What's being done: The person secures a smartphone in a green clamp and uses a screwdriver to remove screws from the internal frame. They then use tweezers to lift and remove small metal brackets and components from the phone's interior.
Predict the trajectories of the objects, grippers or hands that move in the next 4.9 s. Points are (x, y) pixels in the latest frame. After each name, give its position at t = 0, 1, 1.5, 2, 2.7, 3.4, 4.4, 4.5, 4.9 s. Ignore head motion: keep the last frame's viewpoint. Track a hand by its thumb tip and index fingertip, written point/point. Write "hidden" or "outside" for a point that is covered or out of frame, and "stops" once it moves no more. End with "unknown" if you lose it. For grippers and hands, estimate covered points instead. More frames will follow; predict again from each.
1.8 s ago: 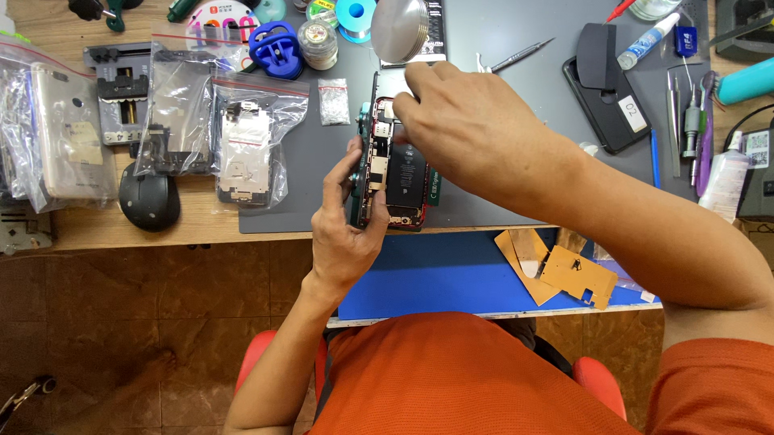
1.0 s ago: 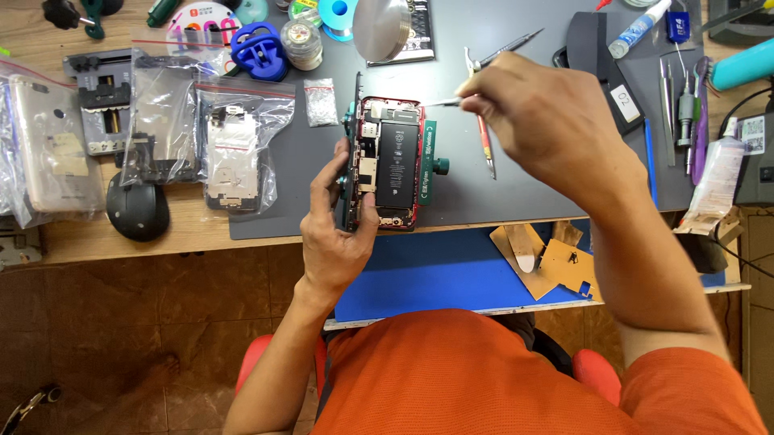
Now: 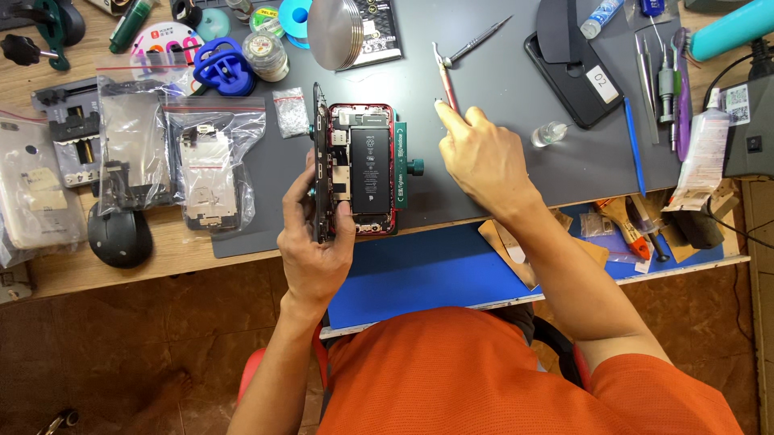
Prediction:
silver precision screwdriver: (445, 112) (465, 116) (467, 111) (460, 131) (502, 100) (377, 150) hidden hidden hidden
gray metal precision screwdriver: (476, 41) (476, 41) (512, 60) (517, 66) stops
red-handled blade tool: (447, 87) (452, 99) (400, 103) (400, 103) (485, 65) (461, 99) stops
right hand: (456, 137)/(440, 112) (455, 129)/(467, 112) (446, 119)/(463, 105) (440, 134)/(449, 133) (494, 102)/(502, 96) (387, 144)/(391, 128) (373, 149)/(362, 157) (376, 146)/(366, 163) (364, 139)/(371, 157)

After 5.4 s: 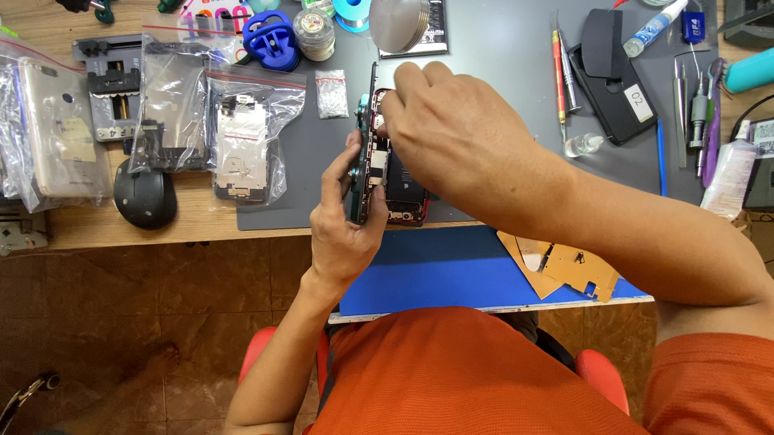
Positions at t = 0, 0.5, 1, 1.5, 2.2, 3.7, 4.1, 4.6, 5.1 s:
silver precision screwdriver: hidden hidden hidden hidden (468, 112) (442, 153) (437, 153) (436, 152) (460, 130)
left hand: (376, 188)/(354, 146) (378, 187)/(354, 147) (378, 187)/(354, 146) (378, 188)/(355, 146) (382, 191)/(352, 142) (437, 129)/(396, 134) (430, 131)/(394, 134) (434, 129)/(398, 136) (329, 43)/(366, 73)
right hand: (398, 124)/(413, 129) (437, 126)/(413, 132) (445, 125)/(421, 130) (404, 128)/(428, 130) (478, 112)/(475, 106) (452, 156)/(446, 148) (448, 156)/(443, 149) (445, 155)/(441, 146) (468, 138)/(466, 127)

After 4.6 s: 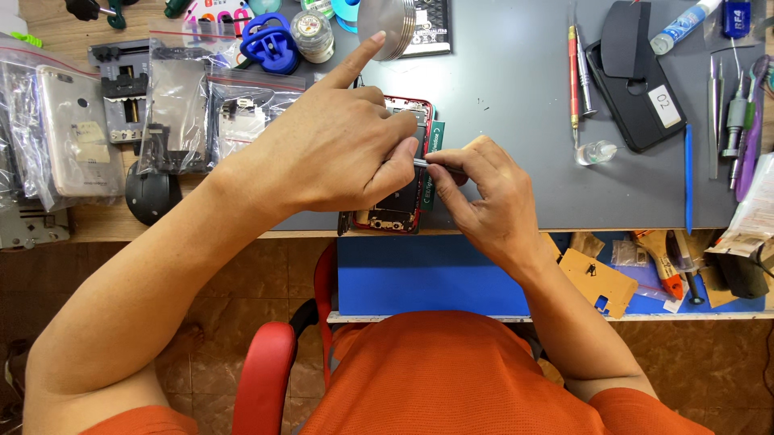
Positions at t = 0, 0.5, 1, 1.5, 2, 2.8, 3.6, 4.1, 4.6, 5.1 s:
silver precision screwdriver: (424, 163) (450, 141) (412, 142) (401, 132) (414, 121) (387, 120) (376, 126) (368, 127) (364, 117) (358, 106)
left hand: (415, 144)/(382, 148) (258, 81)/(324, 97) (219, 141)/(266, 137) (249, 151)/(282, 148) (251, 150)/(281, 145) (257, 152)/(284, 142) stops
right hand: (433, 167)/(430, 158) (459, 150)/(456, 138) (395, 145)/(387, 132) (382, 137)/(383, 129) (398, 128)/(397, 122) (397, 115)/(401, 104) (383, 117)/(384, 108) (374, 124)/(374, 111) (380, 125)/(336, 119) (360, 124)/(344, 81)

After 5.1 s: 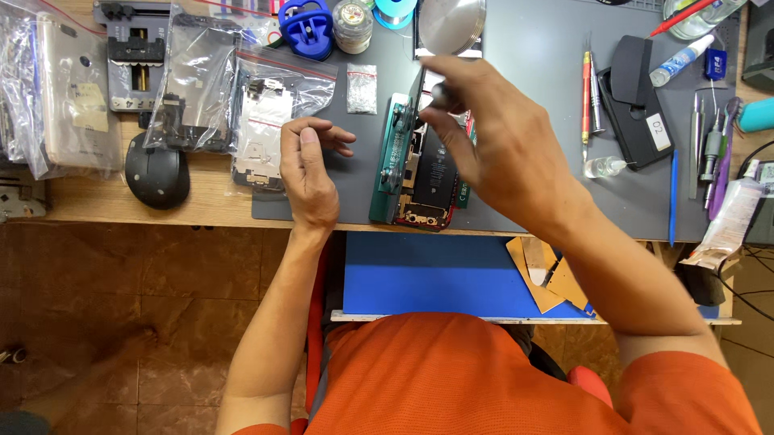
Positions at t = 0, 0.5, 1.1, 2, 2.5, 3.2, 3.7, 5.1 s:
silver precision screwdriver: (435, 97) (424, 125) (486, 117) (481, 154) (469, 163) (473, 128) (446, 123) (434, 115)
left hand: (306, 134)/(329, 127) (309, 134)/(330, 128) (309, 131)/(331, 127) (469, 125)/(429, 145) (441, 93)/(441, 113) (320, 130)/(343, 114) (318, 132)/(336, 116) (323, 132)/(337, 115)
right hand: (430, 115)/(430, 69) (439, 118)/(442, 100) (468, 121)/(493, 113) (489, 169)/(508, 164) (484, 189)/(495, 183) (474, 138)/(509, 123) (450, 132)/(474, 118) (438, 108)/(437, 87)

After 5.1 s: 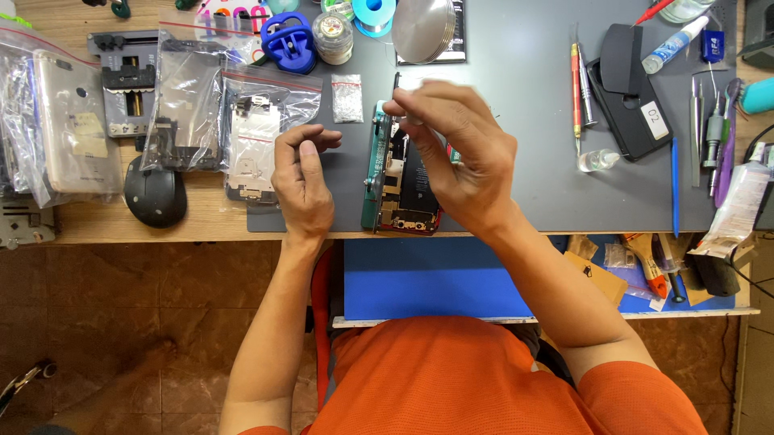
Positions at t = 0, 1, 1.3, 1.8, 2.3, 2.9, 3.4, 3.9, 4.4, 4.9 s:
silver precision screwdriver: (402, 126) (405, 125) (407, 125) (414, 130) (425, 131) (475, 129) (563, 149) (543, 143) (513, 122) (513, 125)
right hand: (407, 118)/(399, 100) (425, 119)/(407, 91) (418, 128)/(408, 106) (418, 134)/(417, 95) (414, 141)/(432, 97) (469, 134)/(529, 87) (554, 146)/(581, 166) (532, 144)/(542, 148) (513, 141)/(505, 122) (516, 152)/(505, 126)

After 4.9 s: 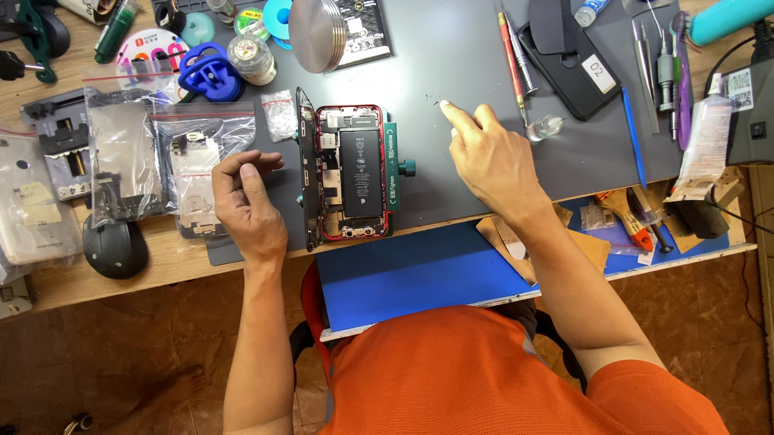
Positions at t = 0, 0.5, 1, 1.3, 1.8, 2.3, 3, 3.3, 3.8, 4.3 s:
silver precision screwdriver: (445, 111) (445, 124) (445, 145) stops
small metal bracket: hidden hidden hidden hidden hidden hidden (329, 156) (333, 158) (382, 122) (395, 117)
right hand: (461, 135)/(445, 111) (442, 112)/(427, 127) (308, 111)/(331, 159) (297, 114)/(323, 159) (319, 93)/(344, 133) (347, 105)/(350, 126) (339, 159)/(335, 152) (343, 162)/(344, 155) (389, 127)/(393, 123) (461, 85)/(460, 94)

